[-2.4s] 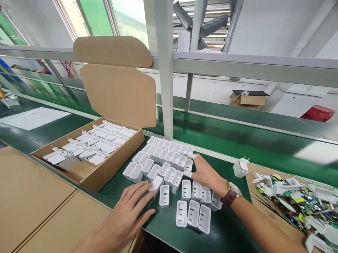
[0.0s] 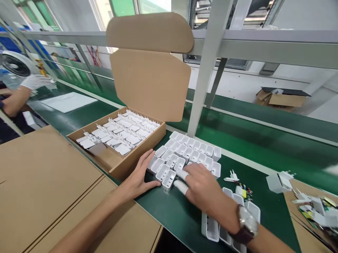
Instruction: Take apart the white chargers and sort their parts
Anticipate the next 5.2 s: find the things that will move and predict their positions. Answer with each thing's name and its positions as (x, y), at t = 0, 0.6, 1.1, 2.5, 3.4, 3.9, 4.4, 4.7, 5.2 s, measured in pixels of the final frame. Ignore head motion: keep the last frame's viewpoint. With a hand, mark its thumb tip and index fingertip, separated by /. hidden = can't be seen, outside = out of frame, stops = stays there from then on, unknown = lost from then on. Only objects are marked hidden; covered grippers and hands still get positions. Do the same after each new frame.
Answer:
white charger shell: hidden hidden hidden (217, 204) (197, 192) stops
white charger shell: (211, 227) (210, 218) (180, 183) (182, 179) stops
white charger shell: (226, 235) (226, 223) (193, 207) hidden hidden (191, 184) stops
white charger shell: (239, 245) (239, 231) hidden hidden hidden hidden (193, 187) stops
white charger shell: (239, 201) (239, 201) (239, 201) hidden (224, 153) stops
left hand: (158, 181)/(153, 151) (215, 234)/(210, 222) (172, 190)/(181, 190) (218, 207)/(217, 198) (195, 202)/(196, 197) (194, 143)/(190, 133) (175, 123)/(173, 130) (169, 124)/(170, 131) (164, 138)/(161, 136)
right hand: (184, 182)/(184, 185) (227, 244)/(226, 208) (201, 222)/(202, 229) (236, 227)/(233, 233) (228, 161)/(225, 161) (222, 160)/(220, 151) (223, 164)/(220, 166) (215, 173)/(214, 176) (213, 192)/(212, 178)

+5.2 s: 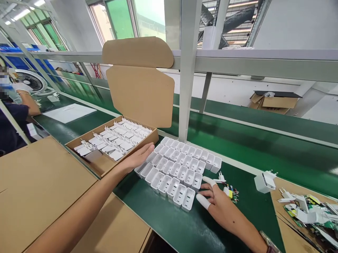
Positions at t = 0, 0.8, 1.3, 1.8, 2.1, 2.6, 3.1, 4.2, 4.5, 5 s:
white charger shell: (189, 200) (189, 200) (186, 191) (207, 203) (219, 192) (224, 200) (225, 197) (223, 191) stops
circuit board with white plug cap: (229, 193) (229, 193) (229, 193) (233, 195) (236, 196) (256, 188) (259, 190) (246, 195) stops
left hand: (154, 144)/(154, 142) (153, 185)/(152, 154) (188, 204)/(190, 192) (210, 218)/(209, 222) (226, 208)/(232, 199) (237, 211)/(237, 184) (237, 212)/(237, 189) (231, 196)/(242, 181) stops
right hand: (201, 195)/(201, 181) (194, 221)/(193, 209) (239, 202)/(235, 187) (243, 206)/(232, 184) (247, 205)/(238, 189) (266, 200)/(268, 183) (267, 205)/(277, 187) (256, 210)/(257, 189) stops

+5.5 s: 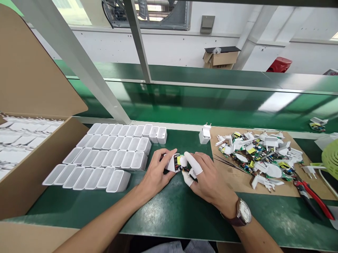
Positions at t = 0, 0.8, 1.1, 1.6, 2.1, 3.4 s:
white charger shell: (173, 163) (179, 166) (179, 167) (180, 169) (179, 167) (182, 168)
circuit board with white plug cap: (181, 162) (173, 159) (174, 159) (174, 166) (173, 163) (178, 159)
left hand: (174, 167)/(177, 150) (177, 170)/(177, 149) (178, 174)/(165, 144) (168, 165)/(164, 146) (167, 159)/(166, 146) (180, 178)/(169, 154)
right hand: (191, 171)/(184, 153) (184, 174)/(176, 166) (186, 171)/(178, 165) (185, 174)/(181, 165) (184, 175)/(180, 166) (186, 164)/(179, 162)

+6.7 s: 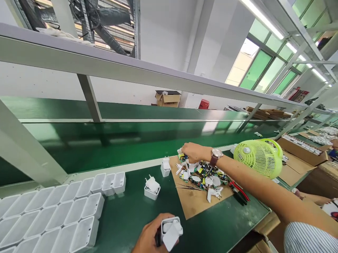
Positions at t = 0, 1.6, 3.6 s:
white charger shell: (171, 229) outside outside
circuit board with white plug cap: (171, 237) outside hidden
left hand: (176, 238)/(177, 223) outside outside

